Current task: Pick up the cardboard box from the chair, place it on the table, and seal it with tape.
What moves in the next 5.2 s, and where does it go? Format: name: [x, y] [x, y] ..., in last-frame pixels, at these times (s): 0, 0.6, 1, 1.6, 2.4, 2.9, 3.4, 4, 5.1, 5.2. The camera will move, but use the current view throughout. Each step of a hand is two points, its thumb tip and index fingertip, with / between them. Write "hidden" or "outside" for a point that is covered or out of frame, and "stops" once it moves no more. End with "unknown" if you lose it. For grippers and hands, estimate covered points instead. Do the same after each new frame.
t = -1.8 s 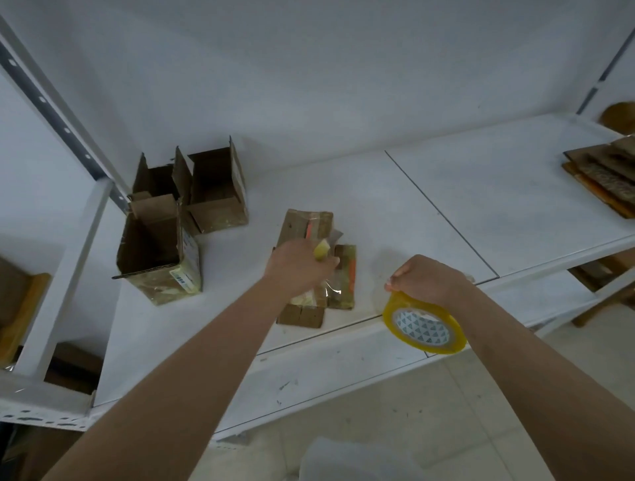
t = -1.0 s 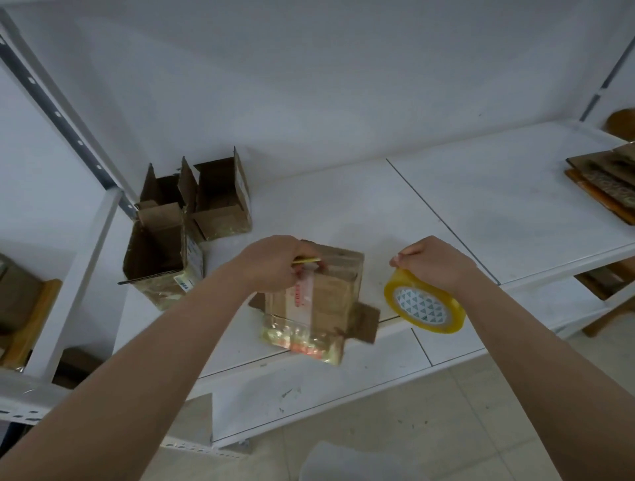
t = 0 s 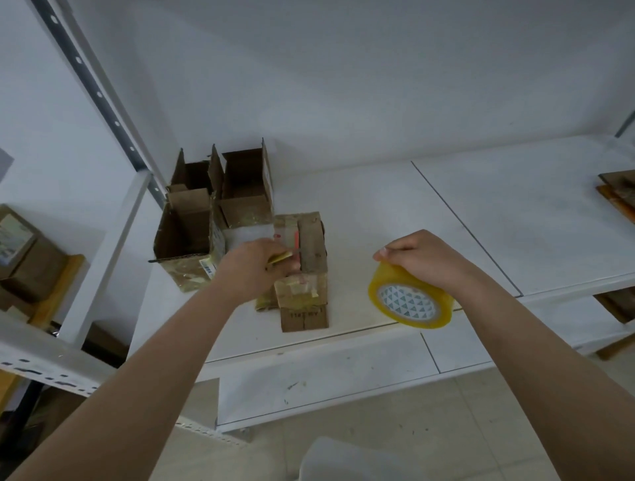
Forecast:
yellow tape roll: [410, 298] [388, 290] [373, 295] [402, 288] [374, 297] [375, 296] [396, 297] [404, 298] [397, 281] [398, 272]
yellow utility knife: [281, 258] [294, 235] [315, 235] [235, 244] [252, 279] [288, 212] [312, 246] [330, 255] [353, 224] [355, 226]
left hand: [297, 260]/[292, 260] [314, 227]/[310, 247] [351, 242]/[336, 257] [262, 245]/[252, 266] [269, 271]/[271, 300] [304, 214]/[308, 240] [326, 246]/[320, 272] [338, 252]/[321, 274] [378, 240]/[369, 255] [382, 239]/[378, 253]
right hand: [374, 250]/[370, 256] [352, 239]/[344, 244] [341, 245]/[334, 247] [352, 252]/[372, 262] [326, 267]/[349, 274] [329, 267]/[347, 272] [348, 269]/[354, 264] [369, 257]/[370, 267] [381, 226]/[368, 237] [385, 221]/[372, 232]

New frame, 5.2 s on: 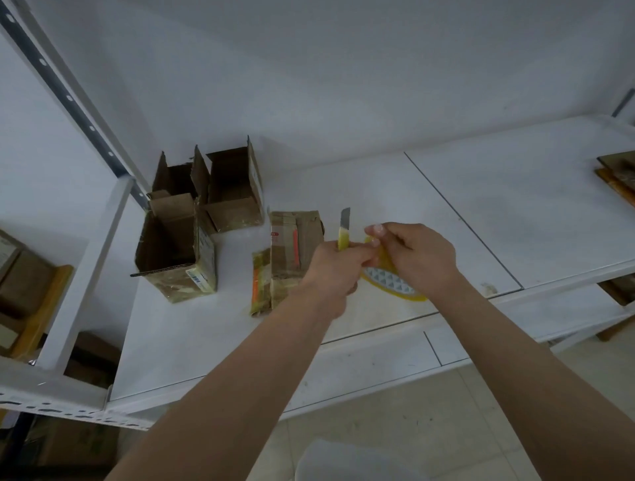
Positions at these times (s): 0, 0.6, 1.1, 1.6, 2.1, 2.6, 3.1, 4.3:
yellow tape roll: [394, 275] [411, 260] [409, 269] stops
yellow utility knife: [343, 235] [245, 252] hidden hidden hidden [209, 340] stops
left hand: [375, 241]/[372, 256] [257, 244]/[262, 259] [245, 282]/[244, 262] [278, 291]/[283, 269] [265, 292]/[261, 290] [277, 293]/[260, 287] [293, 280]/[292, 254] [311, 253]/[294, 262]
right hand: [377, 221]/[365, 232] [393, 258]/[391, 244] [328, 253]/[329, 243] [297, 287]/[296, 271] [298, 289]/[297, 274] [299, 288]/[298, 273] [310, 286]/[328, 275] [325, 251]/[340, 260]

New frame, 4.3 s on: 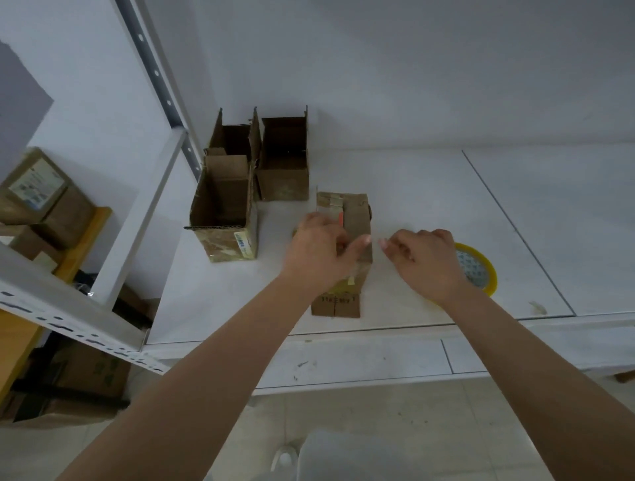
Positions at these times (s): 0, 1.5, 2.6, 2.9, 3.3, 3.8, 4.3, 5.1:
small cardboard box with red stripe: [342, 252] [357, 259] [358, 260] [358, 260] [356, 258] [358, 259] [357, 259] [349, 252]
left hand: [369, 239]/[344, 244] [358, 274]/[355, 256] [343, 283]/[326, 272] [345, 282]/[327, 268] [362, 271]/[366, 240] [363, 270]/[367, 245] [362, 269]/[368, 246] [392, 260]/[360, 212]
right hand: [380, 239]/[391, 251] [369, 266]/[370, 245] [365, 276]/[371, 246] [366, 278]/[372, 247] [373, 275]/[388, 246] [394, 285]/[391, 286] [376, 282]/[402, 286] [418, 262]/[416, 265]

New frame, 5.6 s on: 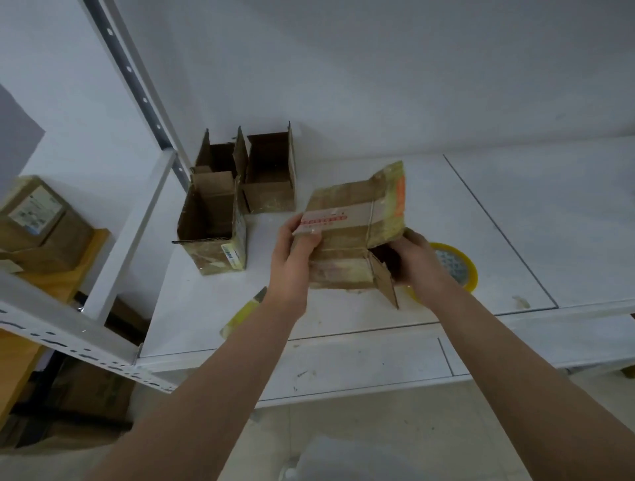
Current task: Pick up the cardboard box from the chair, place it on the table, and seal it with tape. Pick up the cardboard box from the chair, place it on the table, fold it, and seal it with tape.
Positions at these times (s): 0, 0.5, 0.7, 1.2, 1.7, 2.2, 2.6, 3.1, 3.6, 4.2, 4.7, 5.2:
small cardboard box with red stripe: [352, 234] [348, 242] [336, 230] [272, 214] [267, 218] [256, 218] stops
left hand: [314, 232]/[309, 216] [328, 241]/[321, 244] [299, 233]/[291, 244] [240, 209]/[222, 199] [235, 211]/[220, 197] [299, 199]/[292, 181] [458, 244]/[454, 223] outside outside outside outside outside
right hand: [375, 233]/[376, 237] [362, 251]/[368, 246] [358, 243]/[354, 240] [281, 206]/[286, 207] [263, 201]/[287, 214] [349, 214]/[362, 205] [490, 241]/[499, 231] outside outside outside outside outside

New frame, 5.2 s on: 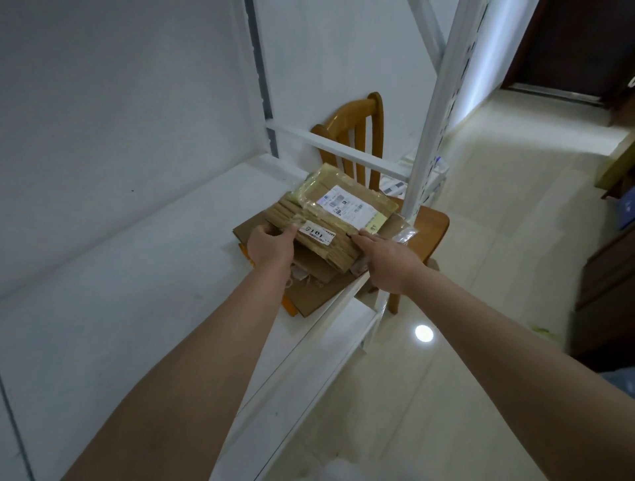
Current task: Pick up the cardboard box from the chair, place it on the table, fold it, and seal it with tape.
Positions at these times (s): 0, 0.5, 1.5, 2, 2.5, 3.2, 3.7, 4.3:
cardboard box with white shipping label: [335, 215] [288, 219] outside hidden outside hidden hidden hidden
left hand: [296, 221]/[277, 228] [202, 220]/[201, 209] unknown
right hand: [372, 266]/[352, 231] [362, 184]/[376, 168] outside outside outside outside unknown

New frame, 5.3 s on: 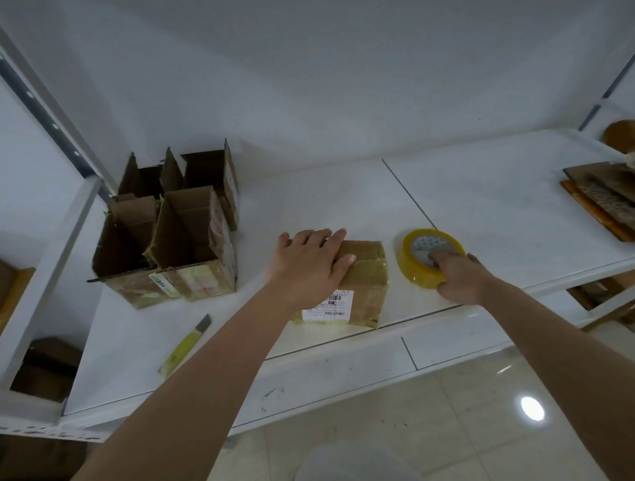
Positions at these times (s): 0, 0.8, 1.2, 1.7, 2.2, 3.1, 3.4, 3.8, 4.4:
yellow tape roll: [432, 257] [393, 228] [365, 246] [358, 247] [350, 240] [342, 234] [320, 237] [318, 237] [324, 235]
left hand: [349, 251]/[342, 227] [348, 252]/[334, 227] [295, 215]/[318, 211] [323, 188]/[310, 253] [297, 214]/[293, 247] [267, 241]/[267, 263] [264, 252]/[269, 272] [281, 263]/[284, 295] [345, 293]/[328, 229]
right hand: [440, 283]/[428, 252] [377, 202]/[377, 211] [350, 213]/[348, 227] [334, 222]/[339, 236] [352, 214]/[340, 220] [326, 200]/[329, 218] [297, 199]/[319, 221] [292, 194]/[323, 218] [332, 202]/[330, 222]

